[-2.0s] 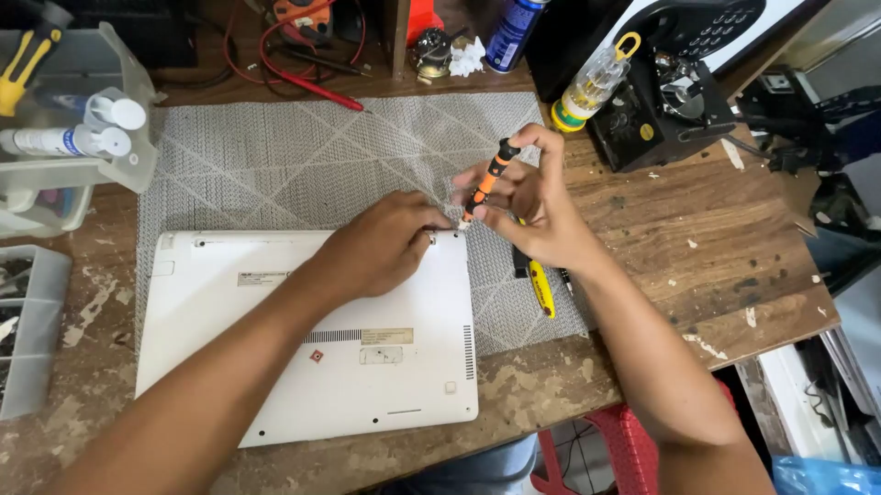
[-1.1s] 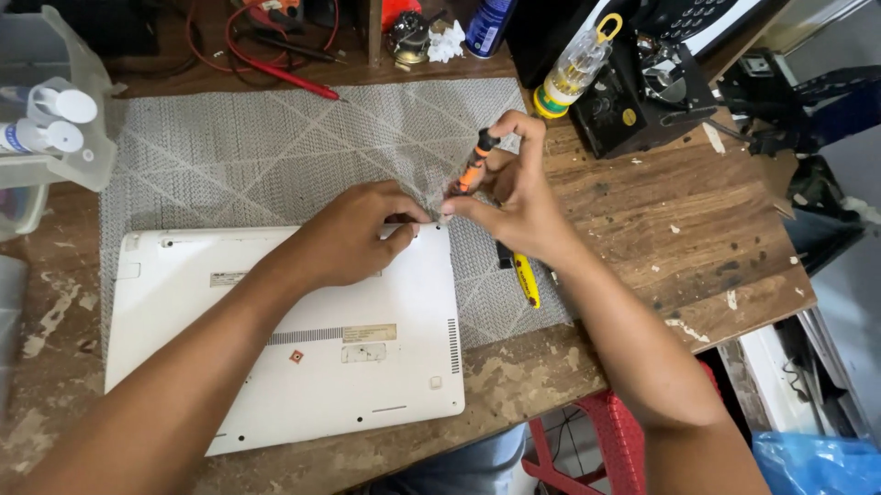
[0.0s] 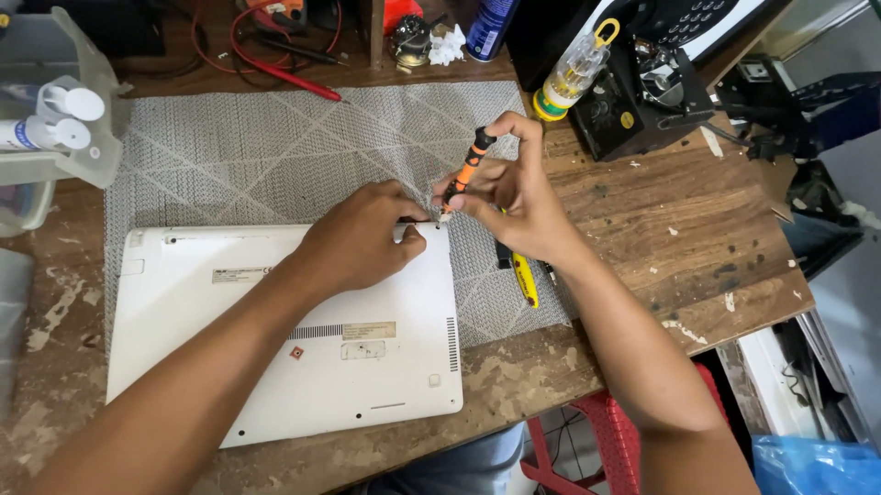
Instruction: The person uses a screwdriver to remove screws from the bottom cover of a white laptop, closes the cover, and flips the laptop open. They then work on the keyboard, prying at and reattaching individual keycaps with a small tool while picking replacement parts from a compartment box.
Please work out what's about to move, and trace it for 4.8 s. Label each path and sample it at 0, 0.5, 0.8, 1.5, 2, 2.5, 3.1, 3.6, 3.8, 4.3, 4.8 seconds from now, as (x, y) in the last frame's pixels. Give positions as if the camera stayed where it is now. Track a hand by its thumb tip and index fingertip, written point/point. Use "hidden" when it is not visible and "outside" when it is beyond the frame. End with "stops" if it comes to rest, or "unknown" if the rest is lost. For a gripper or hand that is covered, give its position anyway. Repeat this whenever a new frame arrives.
white laptop: (286, 333) (286, 333) (290, 336) (301, 325) (328, 288) (329, 275) stops
orange and black screwdriver: (465, 172) (466, 174) (476, 158) (458, 179) (465, 178) (471, 188) (480, 199) stops
yellow toothbrush: (520, 267) (520, 267) (520, 267) (520, 267) (520, 267) (520, 267) (520, 267) (520, 267) (528, 250) (493, 181) (458, 177)
left hand: (412, 233)/(420, 222) (418, 239)/(418, 226) (431, 245)/(418, 224) (410, 226)/(398, 213) (422, 182)/(409, 173) (430, 175)/(420, 171) (434, 176)/(443, 177) (436, 177)/(445, 169) (436, 178)/(449, 168) (437, 190)/(456, 159) (431, 190)/(447, 160)
right hand: (455, 201)/(489, 132) (444, 202)/(490, 132) (450, 181)/(499, 109) (460, 197)/(458, 133) (461, 192)/(464, 129) (470, 200)/(466, 152) (508, 194)/(506, 159) (522, 221)/(515, 186) (516, 216)/(509, 170) (499, 188)/(489, 177) (479, 190)/(465, 192)

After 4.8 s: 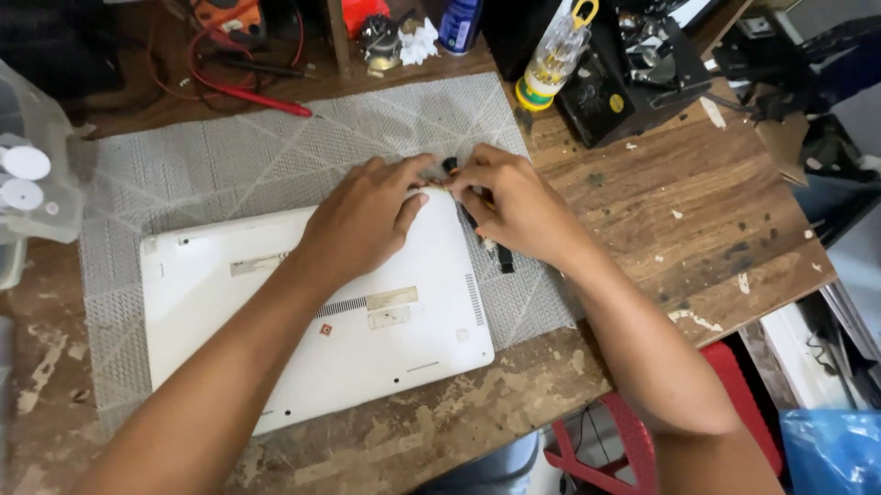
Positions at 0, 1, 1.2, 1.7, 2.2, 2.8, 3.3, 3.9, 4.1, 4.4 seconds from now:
orange and black screwdriver: (469, 205) (469, 205) (469, 205) (469, 205) (469, 197) (486, 146) (499, 131) (465, 133) stops
yellow toothbrush: (443, 180) (425, 197) (420, 192) (533, 236) (508, 234) stops
small black plastic strip: (505, 257) (505, 257) (505, 257) (505, 257) (505, 257) (484, 219) (466, 187) stops
left hand: (413, 199)/(428, 165) (390, 180)/(407, 172) (396, 185)/(411, 177) (397, 199)/(413, 181) (405, 191)/(402, 183) (409, 202)/(416, 184) (421, 220)/(431, 168) (428, 222)/(432, 181) stops
right hand: (464, 194)/(450, 197) (448, 211)/(437, 218) (444, 204)/(429, 209) (502, 177)/(493, 159) (480, 221)/(462, 177) (473, 159)/(502, 89) (489, 133)/(535, 65) (470, 148)/(487, 68) (442, 157)/(463, 76) (440, 152)/(479, 72)

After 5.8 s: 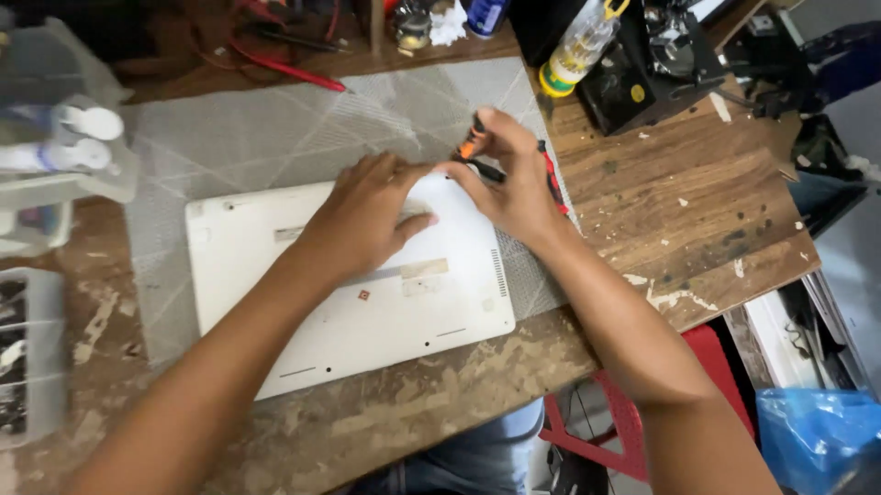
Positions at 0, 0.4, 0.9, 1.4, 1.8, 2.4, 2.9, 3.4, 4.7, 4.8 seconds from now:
orange and black screwdriver: (469, 143) (330, 200) (84, 195) outside outside outside outside outside (418, 168) (466, 163)
left hand: (430, 221)/(430, 173) (281, 249)/(247, 194) (250, 248)/(196, 200) (256, 252)/(223, 217) (189, 257)/(193, 209) (163, 265)/(176, 272) (148, 268)/(173, 279) (159, 262)/(181, 268) (277, 301)/(261, 255) (291, 291)/(274, 243)
right hand: (444, 167)/(487, 111) (363, 194)/(420, 106) (208, 171)/(242, 80) (197, 203)/(200, 113) (193, 213)/(176, 134) (194, 216)/(157, 147) (198, 212)/(160, 144) (197, 220)/(161, 156) (455, 169)/(442, 104) (481, 168)/(470, 114)

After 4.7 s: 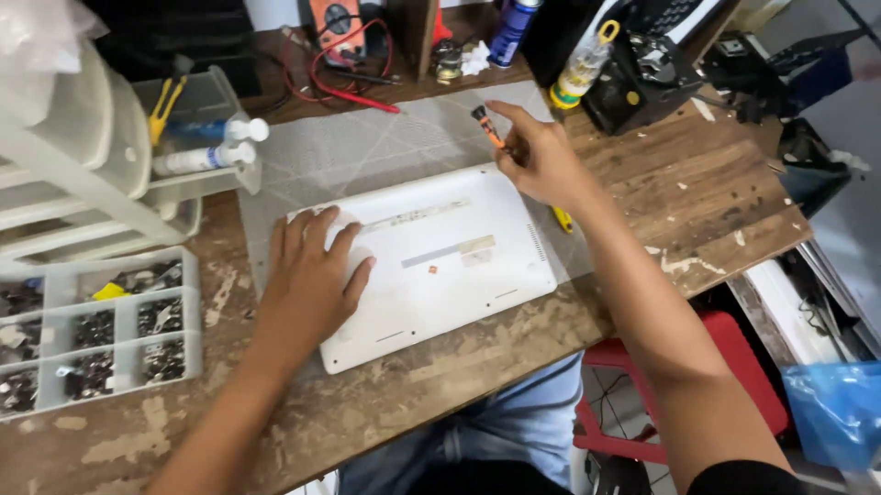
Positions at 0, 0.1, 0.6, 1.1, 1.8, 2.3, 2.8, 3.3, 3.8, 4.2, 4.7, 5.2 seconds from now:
white laptop: (421, 261) (421, 261) (421, 261) (421, 261) (424, 260) (421, 222) (428, 167) (438, 209) (424, 224) (423, 233) stops
orange and black screwdriver: (493, 135) (511, 141) (515, 148) (532, 153) stops
left hand: (368, 264)/(355, 228) (379, 255)/(365, 220) (426, 224)/(410, 181) (429, 216)/(410, 179) (336, 233)/(295, 209) (311, 217)/(278, 200) (298, 218)/(231, 186) (308, 267)/(294, 247) (321, 309)/(325, 313) (321, 335)/(326, 333) (263, 222)/(252, 225) (226, 204)/(196, 156)
right hand: (499, 157)/(489, 107) (516, 160)/(506, 118) (518, 170)/(508, 137) (521, 173)/(521, 165) (489, 197)/(498, 152) (497, 158)/(505, 137) (535, 149)/(569, 112) (544, 184)/(571, 158) (539, 250)/(543, 246) (539, 278)/(536, 267) (381, 227)/(368, 188) (233, 168)/(201, 110)

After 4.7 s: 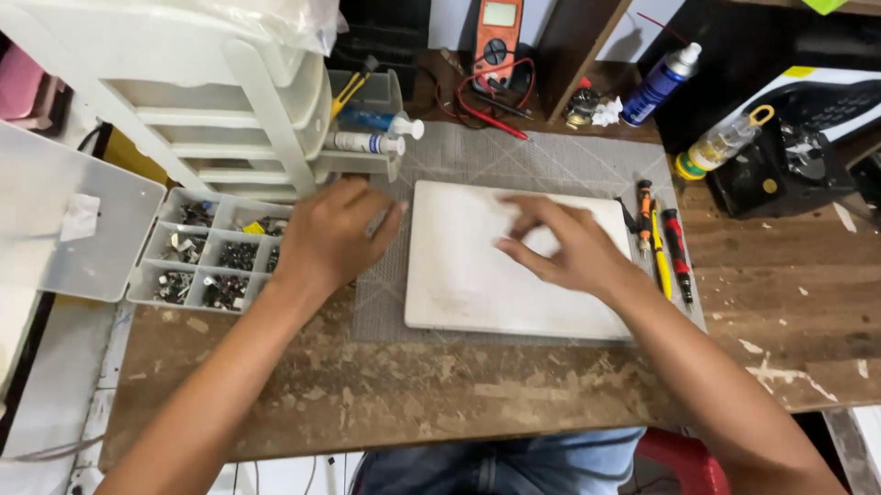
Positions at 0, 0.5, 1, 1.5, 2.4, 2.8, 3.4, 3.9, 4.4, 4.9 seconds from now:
white syringe with blue label: (366, 143) (368, 142) (366, 144) (371, 146) (369, 145) (370, 143) (366, 141) (365, 140) (386, 135) (384, 133)
yellow and black brush: (348, 91) (348, 91) (348, 91) (348, 98) (370, 87) (368, 102) stops
left hand: (398, 209)/(389, 209) (370, 186)/(363, 140) (356, 187)/(353, 145) (355, 186)/(352, 144) (356, 189)/(355, 139) (359, 189)/(356, 137) (361, 197)/(362, 141) (359, 195)/(357, 139) (359, 199)/(362, 141) (361, 197)/(366, 142)
right hand: (501, 242)/(502, 204) (388, 157)/(382, 104) (394, 137)/(378, 103) (367, 109)/(354, 87) (407, 81)/(385, 72) (394, 94)/(376, 86) (392, 78)/(385, 71) (408, 142)/(395, 130) (418, 141)/(403, 117) (422, 103)/(412, 95)

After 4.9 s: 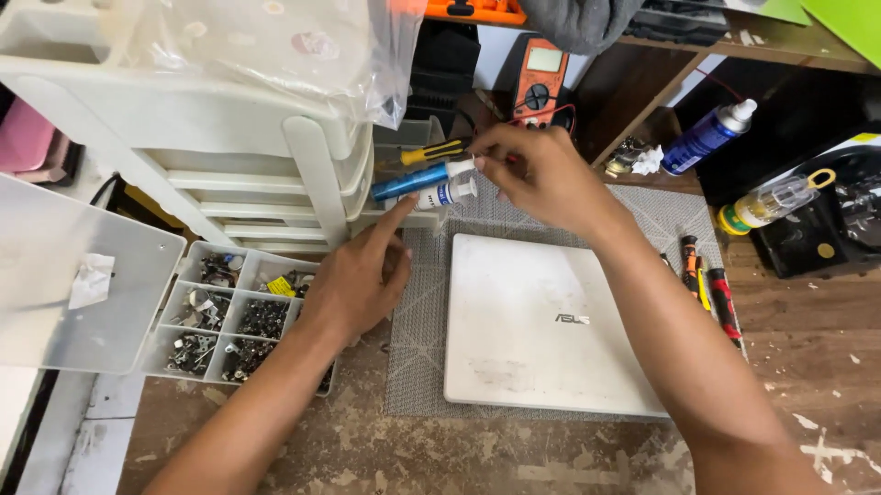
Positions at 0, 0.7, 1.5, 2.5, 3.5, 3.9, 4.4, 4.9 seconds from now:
white syringe with blue label: (438, 195) (427, 197) (427, 197) (427, 197) (421, 197) (410, 199) (394, 200) (394, 200)
blue syringe: (420, 179) (422, 178) (424, 175) (420, 181) (417, 179) (408, 181) (398, 179) (398, 180)
clear plastic drawer: (409, 173) (409, 173) (409, 173) (409, 173) (409, 173) (400, 173) (384, 172) (386, 173)
left hand: (406, 260)/(415, 201) (409, 258)/(420, 214) (409, 259)/(422, 206) (414, 283)/(448, 232) (416, 283)/(445, 234) (416, 277)/(436, 230) (415, 278)/(432, 243) (416, 275)/(433, 240)
right hand: (483, 165)/(471, 156) (482, 154)/(465, 129) (486, 176)/(473, 155) (472, 182)/(448, 164) (462, 171)/(452, 175) (446, 173)/(436, 160) (419, 184)/(404, 164) (444, 149)/(434, 125)

